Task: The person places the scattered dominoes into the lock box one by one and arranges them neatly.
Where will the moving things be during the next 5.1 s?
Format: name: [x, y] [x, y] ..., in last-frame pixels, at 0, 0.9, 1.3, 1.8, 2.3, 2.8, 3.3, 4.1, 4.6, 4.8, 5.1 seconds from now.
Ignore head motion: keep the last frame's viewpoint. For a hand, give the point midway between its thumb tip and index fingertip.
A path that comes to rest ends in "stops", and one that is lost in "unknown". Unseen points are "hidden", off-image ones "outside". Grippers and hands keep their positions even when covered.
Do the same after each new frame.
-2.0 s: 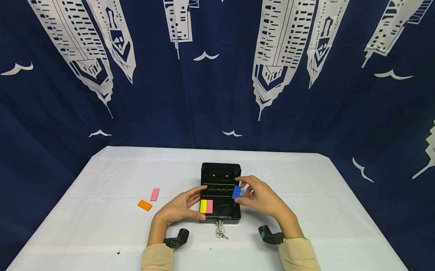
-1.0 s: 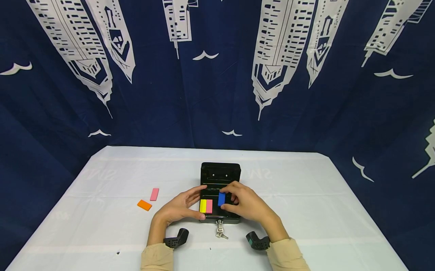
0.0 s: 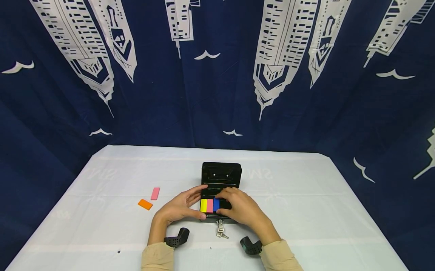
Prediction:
right hand: [221, 205] [221, 207] [220, 205] [220, 200] [228, 196] [236, 192] stops

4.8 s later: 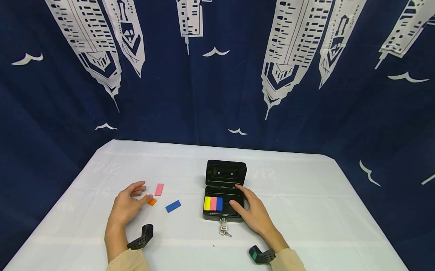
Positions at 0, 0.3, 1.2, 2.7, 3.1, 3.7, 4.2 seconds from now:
orange domino: [152, 202] [152, 202] [153, 194] [168, 182] [179, 180] [195, 179] [205, 181]
left hand: [153, 189] [154, 195] [158, 193] [172, 182] [184, 180] [200, 180] [210, 182]

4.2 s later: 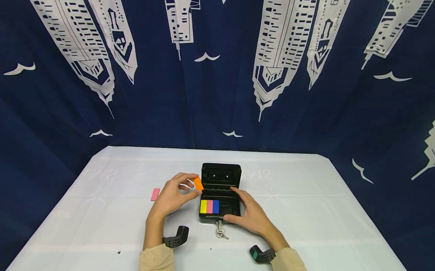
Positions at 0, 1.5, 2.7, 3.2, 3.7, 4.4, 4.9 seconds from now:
orange domino: [198, 184] [219, 190] [234, 200] [236, 204] [236, 206] stops
left hand: [204, 184] [225, 191] [238, 201] [241, 204] [241, 207] stops

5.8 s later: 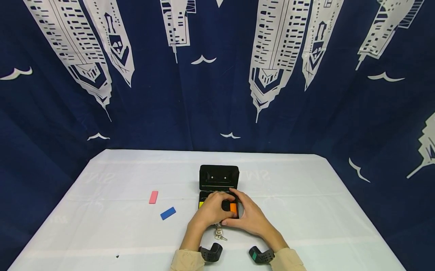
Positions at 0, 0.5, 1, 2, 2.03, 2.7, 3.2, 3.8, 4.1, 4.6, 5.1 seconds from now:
left hand: [239, 207] [236, 204] [232, 200] [205, 193] [203, 193] [177, 193] [161, 192] [159, 197] [160, 196] [162, 195] [164, 197]

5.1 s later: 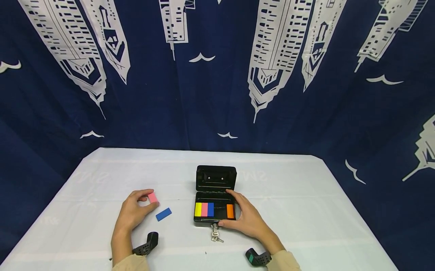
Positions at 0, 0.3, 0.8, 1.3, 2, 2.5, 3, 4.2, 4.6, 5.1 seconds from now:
pink domino: [152, 197] [153, 196] [158, 193] [161, 191] [167, 188] [174, 188] [183, 188] [196, 188] [201, 190] [207, 193]
left hand: [160, 198] [161, 196] [164, 193] [167, 189] [174, 187] [181, 186] [190, 187] [203, 188] [208, 189] [215, 194]

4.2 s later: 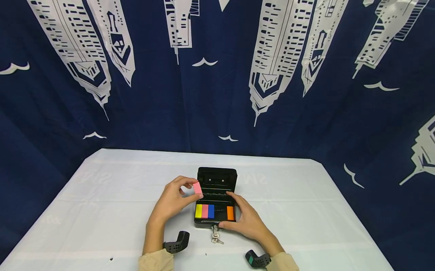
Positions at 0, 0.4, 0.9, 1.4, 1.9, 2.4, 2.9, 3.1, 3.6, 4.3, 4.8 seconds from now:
pink domino: [198, 189] [202, 190] [208, 194] [212, 196] [213, 197] [215, 200] [219, 202] [220, 203] [223, 206] [224, 211] [224, 212]
left hand: [204, 189] [209, 190] [215, 195] [219, 197] [221, 198] [223, 201] [227, 203] [227, 203] [230, 207] [230, 212] [229, 212]

